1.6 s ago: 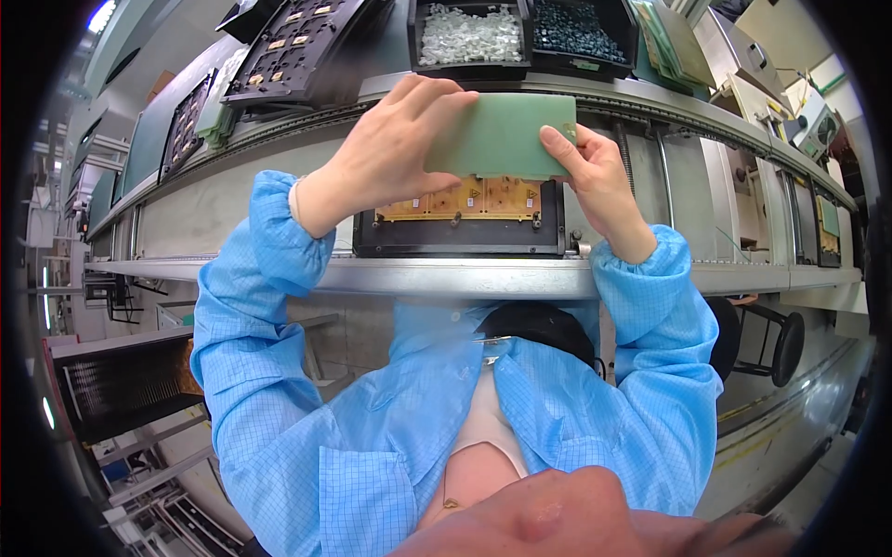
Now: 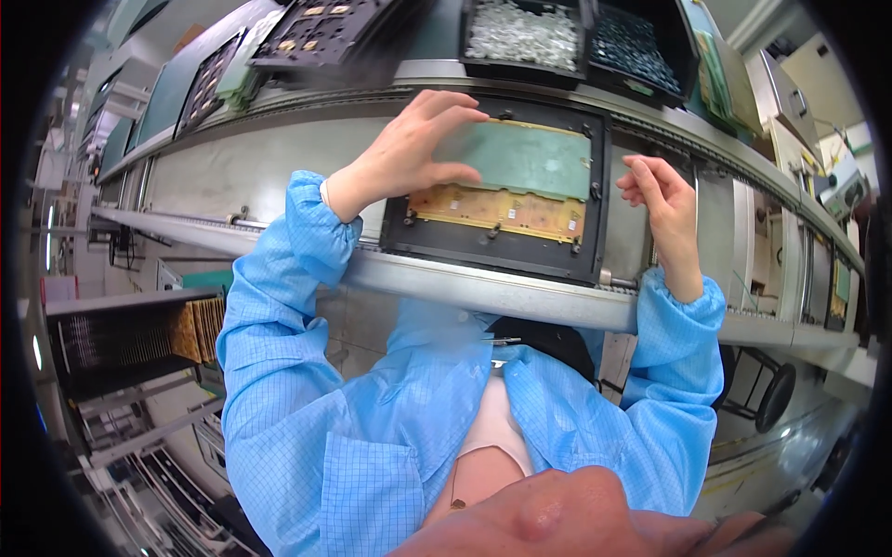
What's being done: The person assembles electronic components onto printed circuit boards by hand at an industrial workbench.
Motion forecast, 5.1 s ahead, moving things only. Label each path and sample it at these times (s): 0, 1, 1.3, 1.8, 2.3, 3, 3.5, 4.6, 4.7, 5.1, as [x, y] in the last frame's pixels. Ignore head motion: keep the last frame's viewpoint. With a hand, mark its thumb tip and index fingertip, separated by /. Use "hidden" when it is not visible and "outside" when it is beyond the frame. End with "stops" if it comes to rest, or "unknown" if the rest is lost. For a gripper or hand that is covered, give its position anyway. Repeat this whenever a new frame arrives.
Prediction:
green cover plate: [513, 157] [492, 147] [488, 150] [488, 150] [488, 150] [507, 154] [512, 154] [747, 234] stops
black carrier tray: [499, 191] [499, 191] [499, 191] [499, 191] [499, 191] [500, 182] [504, 183] [738, 249] stops
yellow circuit board panel: [499, 188] [499, 188] [499, 188] [499, 188] [499, 188] [501, 176] [505, 178] [740, 249] stops
black carrier tray with tape patches: [323, 28] [323, 28] [323, 28] [323, 28] [323, 28] [323, 28] [323, 28] [347, 14] [347, 14] [287, 94]
left hand: [469, 179]/[484, 119] [422, 177]/[433, 119] [408, 179]/[419, 119] [413, 177]/[418, 121] [368, 171]/[365, 149] [443, 185]/[461, 122] [445, 182]/[462, 120] [316, 53]/[282, 74] [312, 56]/[284, 70] [231, 159]/[203, 154]
right hand: [634, 166]/[622, 161] [583, 193]/[587, 176] [568, 187]/[575, 176] [589, 184]/[588, 167] [412, 265]/[406, 229] [569, 206]/[574, 127] [573, 205]/[574, 129] [596, 252]/[608, 248] [632, 251]/[639, 250] [667, 231]/[670, 231]

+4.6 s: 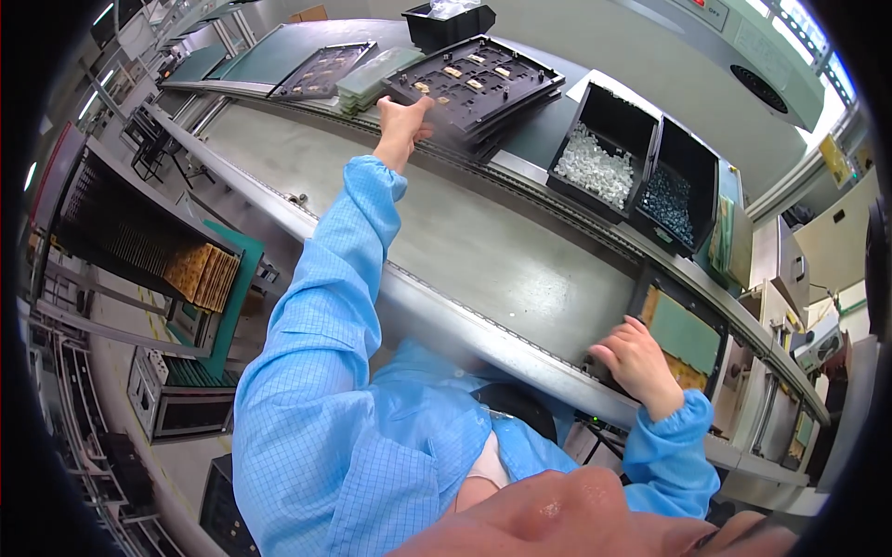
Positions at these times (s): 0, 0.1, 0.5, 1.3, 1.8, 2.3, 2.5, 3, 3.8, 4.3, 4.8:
black carrier tray with tape patches: [471, 81] [471, 80] [402, 123] [541, 278] [549, 277] [560, 274] [579, 267] [532, 272] [557, 282] stops
left hand: [434, 100]/[393, 99] [429, 101]/[396, 97] [334, 146]/[305, 124] [477, 232]/[473, 204] [483, 245]/[482, 220] [487, 248]/[494, 225] [487, 257]/[490, 219] [469, 208]/[480, 199] [477, 243]/[494, 201] [489, 256]/[498, 226] [487, 245]/[497, 220]
right hand: [594, 353]/[603, 352] [622, 359]/[626, 361] [654, 349]/[655, 351] [617, 316]/[621, 303] [614, 314]/[627, 303] [623, 311]/[629, 304] [643, 322]/[659, 305] [618, 320]/[625, 318] [625, 326]/[624, 315] [624, 313]/[618, 307] [626, 309]/[618, 304]

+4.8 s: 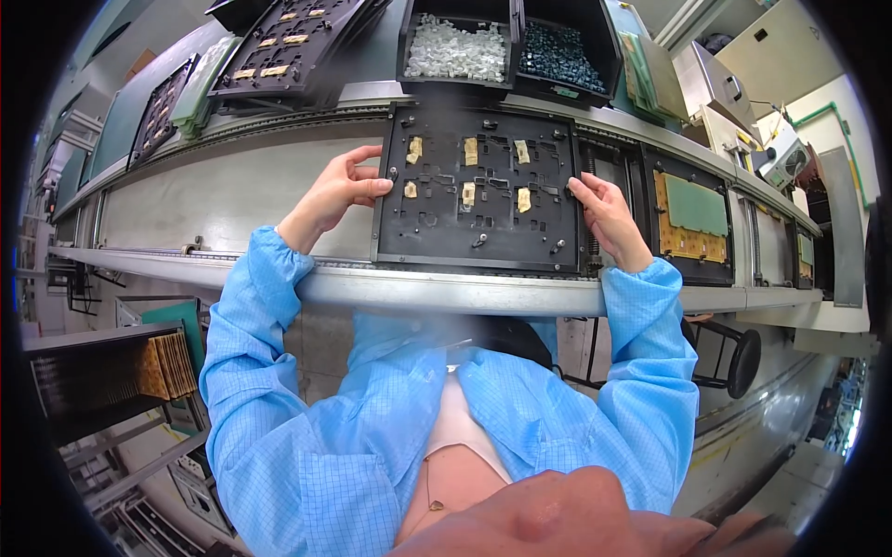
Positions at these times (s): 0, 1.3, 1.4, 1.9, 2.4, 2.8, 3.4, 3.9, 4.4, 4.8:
black carrier tray with tape patches: [479, 187] [475, 205] stops
yellow circuit board panel: hidden hidden hidden [154, 359] [155, 355] [241, 337] [474, 177] [478, 201] [472, 202] [488, 206]
left hand: [390, 182]/[393, 149] [369, 176]/[374, 150] [355, 188]/[362, 161] [181, 323]/[158, 328] [180, 365]/[171, 357] [291, 360]/[291, 348] [354, 263]/[375, 257] [362, 235]/[378, 223] [400, 203]/[401, 173] [402, 197]/[393, 187]
right hand: [572, 180]/[561, 177] [504, 217]/[505, 210] [506, 213]/[507, 207] [492, 285]/[476, 284] [434, 306]/[423, 302] [346, 235]/[335, 245] [511, 115]/[516, 123] [494, 162]/[498, 139] [518, 177]/[515, 148] [574, 263]/[576, 239]

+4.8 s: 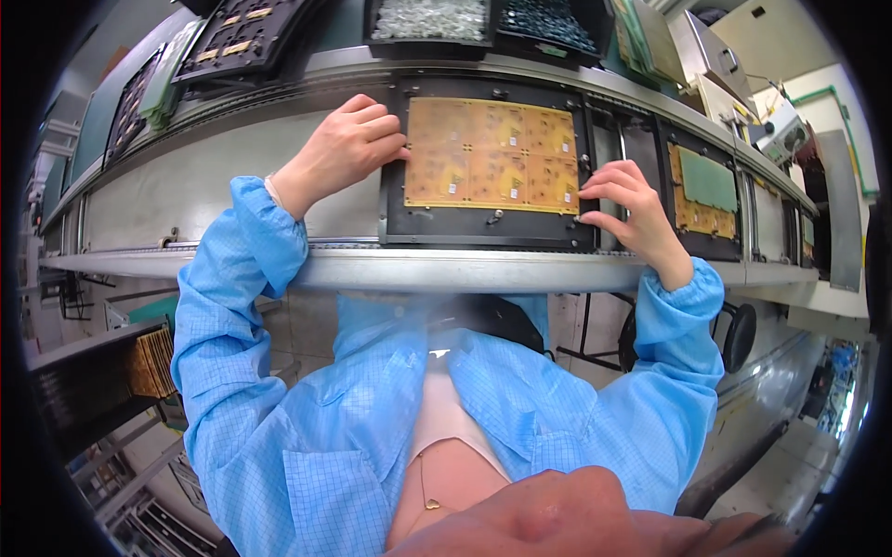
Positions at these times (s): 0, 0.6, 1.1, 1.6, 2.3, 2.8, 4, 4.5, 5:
small white connector: hidden hidden hidden hidden hidden hidden hidden [454, 17] [518, 95]
left hand: [406, 156]/[396, 145] [500, 229]/[486, 199] [492, 212]/[489, 202] [415, 99]/[418, 87] [420, 99]/[430, 90] [476, 119]/[479, 108] [473, 33]/[462, 28] [449, 20]/[450, 15] [505, 96]/[520, 92]
right hand: [587, 222]/[589, 196] [572, 225]/[580, 218] [578, 208]/[585, 211] [594, 115]/[595, 108] [585, 114]/[591, 115] [588, 113]/[594, 118] [542, 110]/[544, 109] [530, 31]/[532, 27] [555, 43]/[552, 35]

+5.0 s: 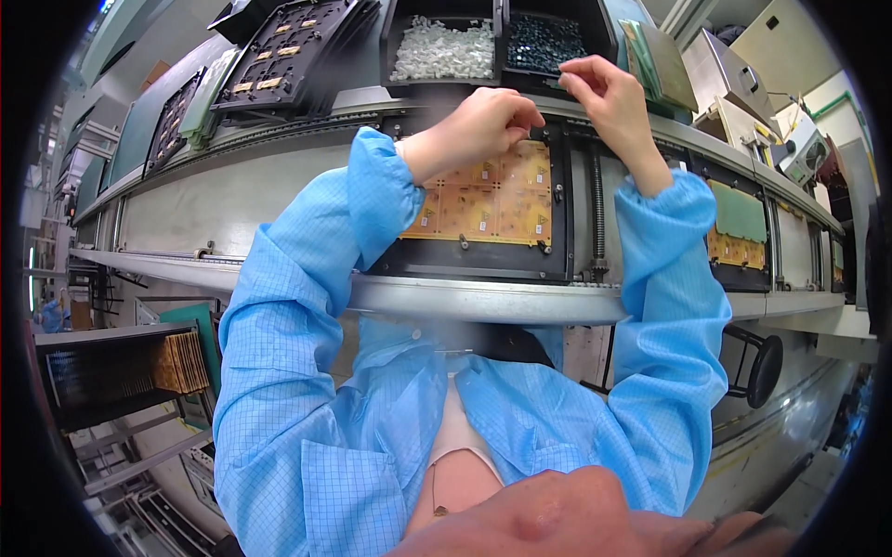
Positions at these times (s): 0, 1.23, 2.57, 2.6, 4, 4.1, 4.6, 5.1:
small white connector: [534, 130] [558, 144] [535, 146] stops
small dark capacitor: [562, 75] [601, 143] [580, 147] [579, 146] [562, 151] [561, 151] [539, 153] [539, 153]
small white connector: hidden hidden hidden hidden [445, 73] [448, 79] [444, 149] [471, 155]
left hand: [521, 130]/[536, 126] [546, 140]/[549, 130] [476, 69]/[475, 59] [478, 64]/[476, 56] [472, 75]/[472, 67] [469, 85]/[470, 79] [467, 158]/[468, 151] [488, 159]/[486, 160]
right hand: [566, 76]/[564, 68] [596, 141]/[592, 135] [603, 151]/[594, 144] [603, 152]/[594, 145] [596, 159]/[592, 140] [597, 158]/[588, 141] [617, 154]/[609, 141] [566, 72]/[570, 68]

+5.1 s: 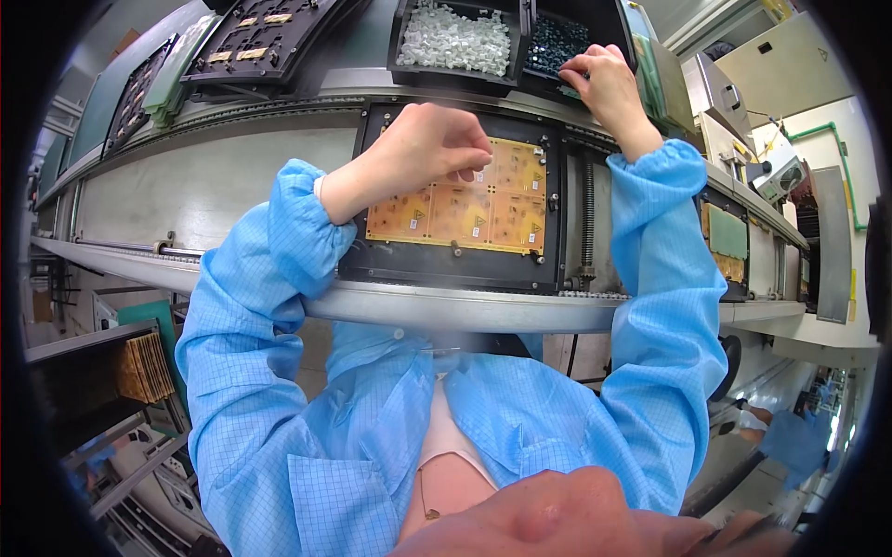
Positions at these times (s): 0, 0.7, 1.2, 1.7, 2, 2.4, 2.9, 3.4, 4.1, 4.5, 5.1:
small white connector: [488, 162] [543, 200] stops
small dark capacitor: hidden [592, 113] [598, 168] [572, 205] [564, 206] [547, 208] [544, 207] [547, 206] [555, 213] stops
small white connector: hidden hidden hidden hidden hidden hidden hidden [478, 95] [474, 155] [478, 141] [491, 131]
left hand: [484, 158]/[480, 157] [520, 190]/[518, 183] [529, 166]/[521, 159] [465, 44]/[467, 40] [475, 46]/[469, 42] [475, 38]/[475, 33] [465, 64]/[463, 59] [469, 98]/[471, 97] [467, 154]/[473, 154] [470, 142]/[474, 141] [482, 133]/[490, 128]
right hand: [566, 72]/[570, 68] [582, 101]/[582, 100] [592, 161]/[585, 154] [577, 203]/[568, 189] [572, 207]/[571, 192] [569, 206]/[567, 194] [578, 205]/[571, 194] [572, 208]/[571, 197] [550, 48]/[560, 46] [548, 35]/[551, 29] [551, 129]/[545, 121]

